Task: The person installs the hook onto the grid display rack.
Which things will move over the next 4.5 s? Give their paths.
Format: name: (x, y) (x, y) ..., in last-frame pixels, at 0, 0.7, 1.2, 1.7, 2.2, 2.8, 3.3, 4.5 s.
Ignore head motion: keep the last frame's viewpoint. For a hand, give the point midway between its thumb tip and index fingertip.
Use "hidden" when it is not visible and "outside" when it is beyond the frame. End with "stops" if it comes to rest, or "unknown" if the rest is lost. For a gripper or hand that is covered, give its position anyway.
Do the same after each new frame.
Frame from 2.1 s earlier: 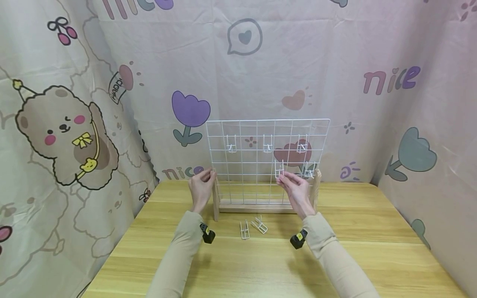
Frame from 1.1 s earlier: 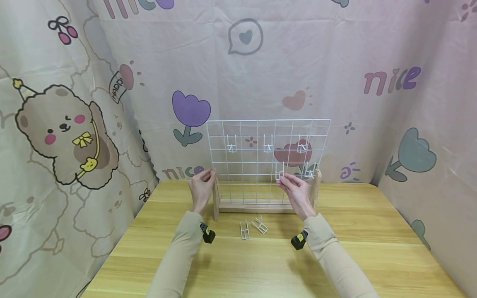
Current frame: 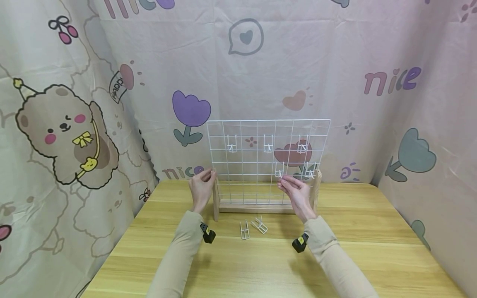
right hand: (279, 180) (264, 203) (256, 214) (258, 219) (264, 229) (264, 233) (264, 234) (265, 237)

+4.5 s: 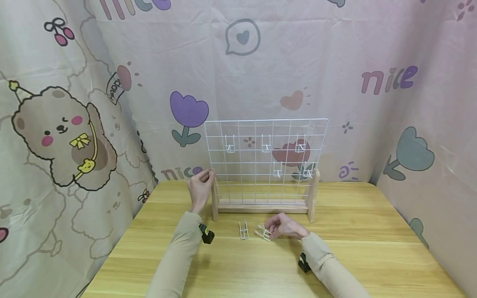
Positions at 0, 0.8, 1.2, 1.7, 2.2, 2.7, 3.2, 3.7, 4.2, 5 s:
white wire hook: (263, 233) (264, 232) (264, 232) (263, 232) (263, 229) (261, 226) (258, 218) (254, 208) (252, 195) (249, 176)
right hand: (264, 237) (266, 239) (266, 239) (265, 239) (265, 237) (263, 235) (258, 227) (252, 215) (249, 202) (244, 183)

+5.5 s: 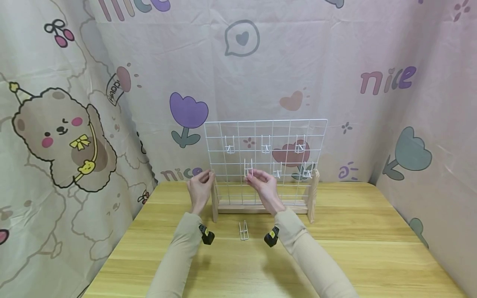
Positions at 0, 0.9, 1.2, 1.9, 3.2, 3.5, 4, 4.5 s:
right hand: (244, 175) (244, 175) (244, 176) (244, 177) (245, 183) (245, 190) (238, 215) (237, 224)

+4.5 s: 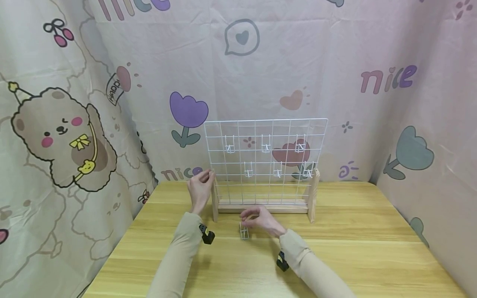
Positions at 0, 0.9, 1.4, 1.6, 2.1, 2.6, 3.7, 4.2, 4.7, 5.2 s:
white wire hook: (244, 231) (273, 233) stops
right hand: (237, 223) (268, 223) (272, 229) (274, 232) (274, 235) stops

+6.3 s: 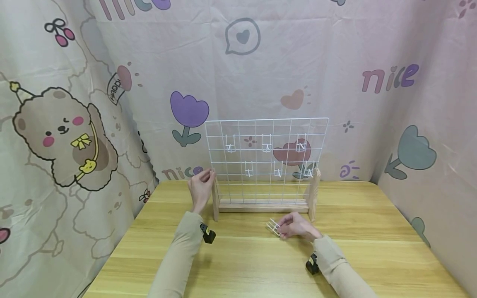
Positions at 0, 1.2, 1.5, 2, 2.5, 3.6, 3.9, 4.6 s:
white wire hook: (275, 228) (267, 202) (266, 196) (265, 190) stops
right hand: (274, 234) (263, 208) (263, 203) (261, 195) (262, 194) (261, 198) (261, 199) (265, 203)

